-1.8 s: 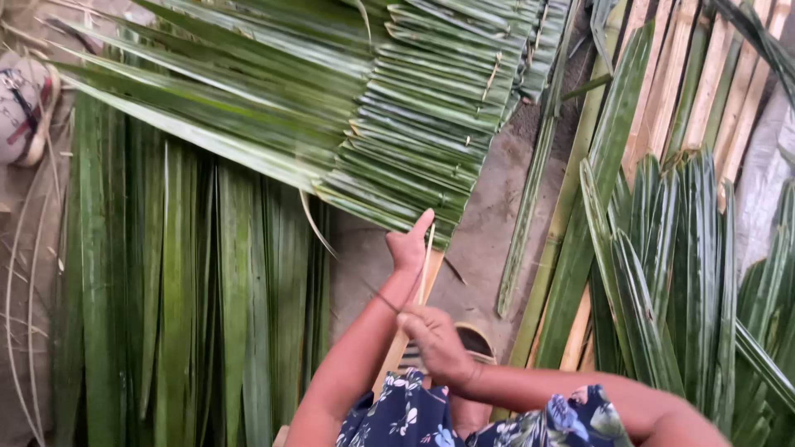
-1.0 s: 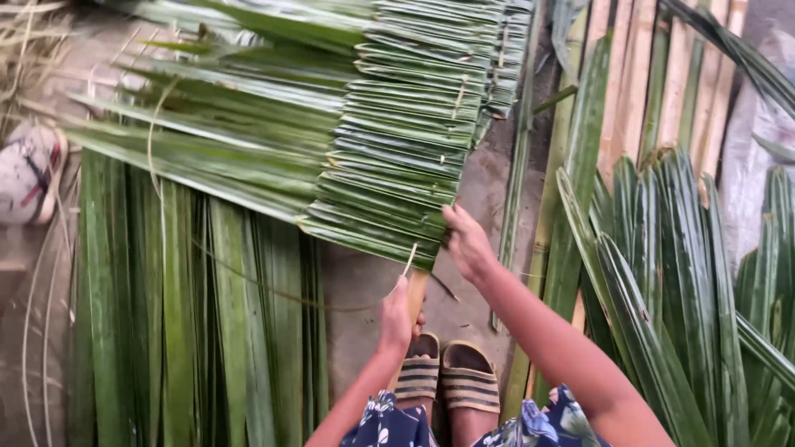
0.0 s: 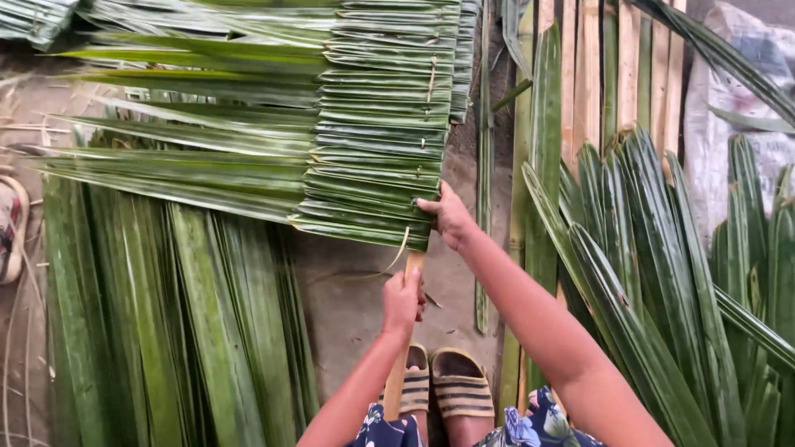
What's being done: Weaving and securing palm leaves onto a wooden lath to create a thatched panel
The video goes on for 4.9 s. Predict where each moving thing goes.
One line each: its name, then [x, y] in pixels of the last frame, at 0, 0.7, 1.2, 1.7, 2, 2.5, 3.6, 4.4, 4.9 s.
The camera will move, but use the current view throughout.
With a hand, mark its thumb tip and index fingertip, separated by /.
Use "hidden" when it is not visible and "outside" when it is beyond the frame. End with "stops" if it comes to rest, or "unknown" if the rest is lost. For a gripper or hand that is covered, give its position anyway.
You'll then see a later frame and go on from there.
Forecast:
pair of palm leaves: hidden hidden hidden hidden hidden [532, 368] [487, 361] [497, 374] [506, 368]
narrow palm leaf: [574, 267] [592, 289] [571, 309] [554, 302] stops
dark green palm leaf: [615, 310] [615, 310] [627, 343] [619, 323] [576, 342] [554, 325] [520, 353] [552, 396] [552, 396]
left hand: [416, 269]/[423, 285] [400, 281]/[401, 272] [459, 308]/[465, 309] [463, 325]/[469, 323] [470, 335]/[477, 333] [478, 333]/[483, 328] [489, 348]/[487, 343] [479, 342]/[480, 345] [484, 336]/[485, 339]
right hand: [411, 200]/[424, 176] [607, 319]/[647, 299] [602, 340]/[610, 328] [616, 313]/[621, 296] [585, 320]/[583, 328] [558, 325]/[575, 318] [528, 333]/[527, 337] [695, 324]/[731, 313] [691, 322]/[723, 310]

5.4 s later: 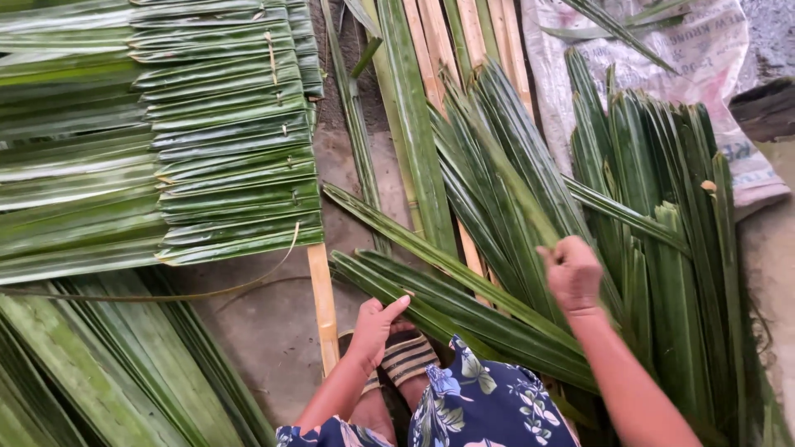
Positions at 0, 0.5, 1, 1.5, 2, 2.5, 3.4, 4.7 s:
pair of palm leaves: [435, 323] [432, 326] [435, 327] [449, 333] [455, 339] [463, 326] [461, 329] [445, 310]
light green palm leaf: [547, 230] [518, 267] [501, 293] stops
left hand: [408, 299]/[409, 302] [408, 302]/[409, 300] [409, 303]/[390, 314] [407, 300]/[389, 312] [404, 300]/[382, 312] [408, 284]/[395, 293] [407, 288]/[379, 301] [403, 280]/[401, 280]
right hand: [538, 247]/[559, 262] [496, 282]/[508, 254] [503, 246]/[533, 226] [582, 234]/[588, 225] [633, 298]/[657, 299] [646, 282]/[695, 278] [676, 283]/[714, 274] [507, 297]/[527, 272]

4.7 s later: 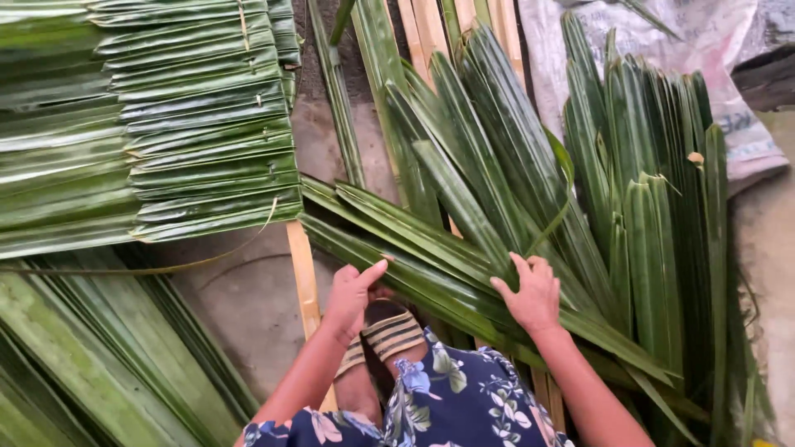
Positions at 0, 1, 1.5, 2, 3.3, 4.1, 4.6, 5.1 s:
pair of palm leaves: [429, 296] [396, 251] [397, 252] [386, 249] [333, 251] [332, 230] [333, 230] [323, 234]
left hand: [386, 265]/[385, 265] [366, 240]/[361, 256] [369, 242]/[369, 255] [366, 241]/[355, 263] [273, 263]/[272, 284] [271, 245]/[270, 250] [268, 239]/[267, 247] [289, 226]/[284, 232]
right hand: [494, 281]/[514, 255] [431, 272]/[430, 259] [435, 271]/[433, 259] [427, 276]/[432, 272] [337, 257]/[346, 250] [322, 232]/[322, 223] [325, 232]/[327, 225] [320, 237]/[322, 229]

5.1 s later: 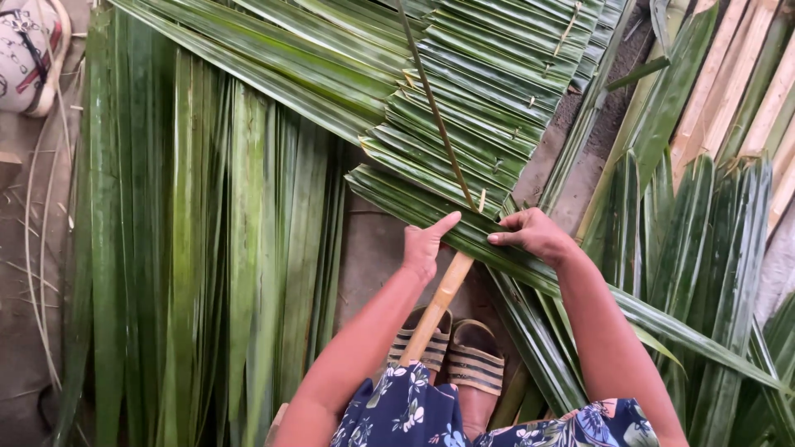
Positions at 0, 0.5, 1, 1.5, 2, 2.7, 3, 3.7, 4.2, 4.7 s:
pair of palm leaves: [484, 241] [484, 244] [486, 240] [487, 238] [468, 234] [417, 210] [392, 201] stops
left hand: [459, 213]/[447, 213] [466, 215]/[451, 209] [468, 223]/[453, 212] [471, 219]/[456, 214] [468, 221]/[453, 219] [388, 198]/[410, 191] [269, 182]/[272, 179] [463, 214]/[448, 215] stops
right hand: [486, 243]/[490, 237] [487, 243]/[491, 239] [490, 240]/[496, 236] [483, 253]/[487, 235] [469, 222]/[472, 228] [457, 221]/[459, 221] [457, 222]/[460, 221] [469, 215]/[484, 211] [482, 221]/[485, 213] [491, 225]/[488, 216]

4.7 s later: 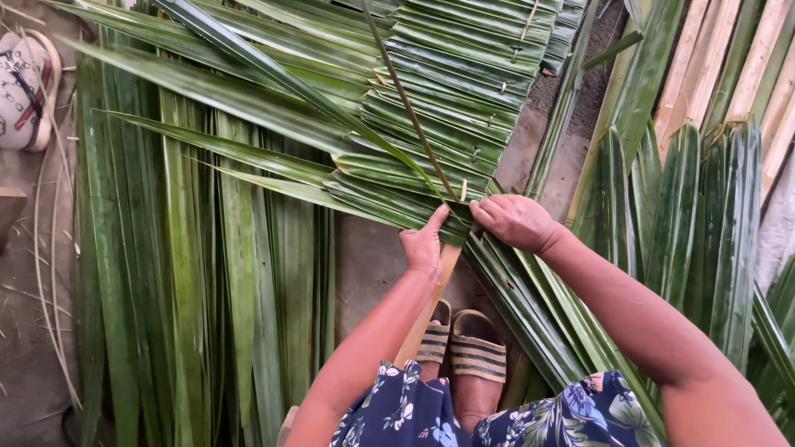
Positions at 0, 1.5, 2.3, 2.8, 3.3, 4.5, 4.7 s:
left hand: [450, 208]/[439, 211] [451, 203]/[432, 202] [447, 202]/[428, 196] stops
right hand: [481, 216]/[477, 207] [474, 238]/[473, 226] [473, 235]/[470, 226] [473, 217]/[474, 216] [468, 218]/[467, 214] [465, 215]/[466, 214] [463, 212]/[464, 211]

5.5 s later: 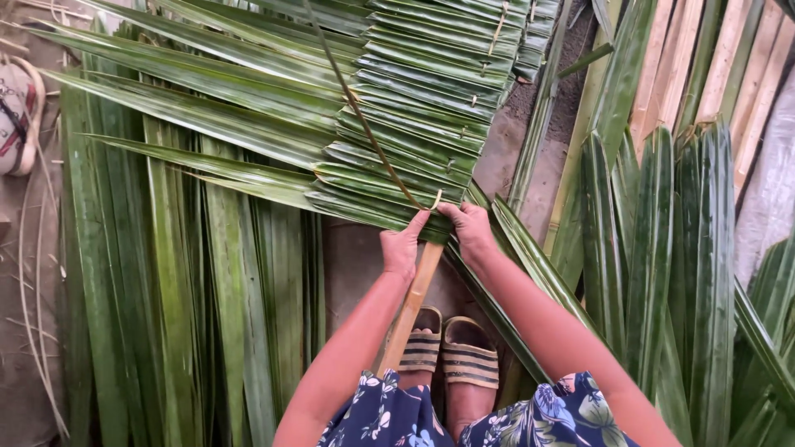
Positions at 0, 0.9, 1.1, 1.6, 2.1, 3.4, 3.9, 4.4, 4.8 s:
thatched palm panel on wooden lath: [416, 102] [414, 93] [413, 97] [407, 91] [411, 92] [413, 58] [413, 54] [411, 79] [410, 96]
thin binding strip: [354, 108] [354, 108] [354, 108] [354, 108] [354, 108] [561, 127] [563, 123] stops
left hand: [431, 208]/[418, 204] [430, 198]/[417, 201] [423, 212]/[409, 215] [428, 198]/[415, 204] [430, 205]/[416, 214] [422, 207]/[410, 209] [424, 202]/[408, 205] [420, 211]/[403, 218] [419, 211]/[397, 228]
right hand: [436, 201]/[441, 209] [465, 183]/[443, 197] [475, 175]/[465, 186] [428, 207]/[437, 209] [428, 203]/[432, 202] outside unknown

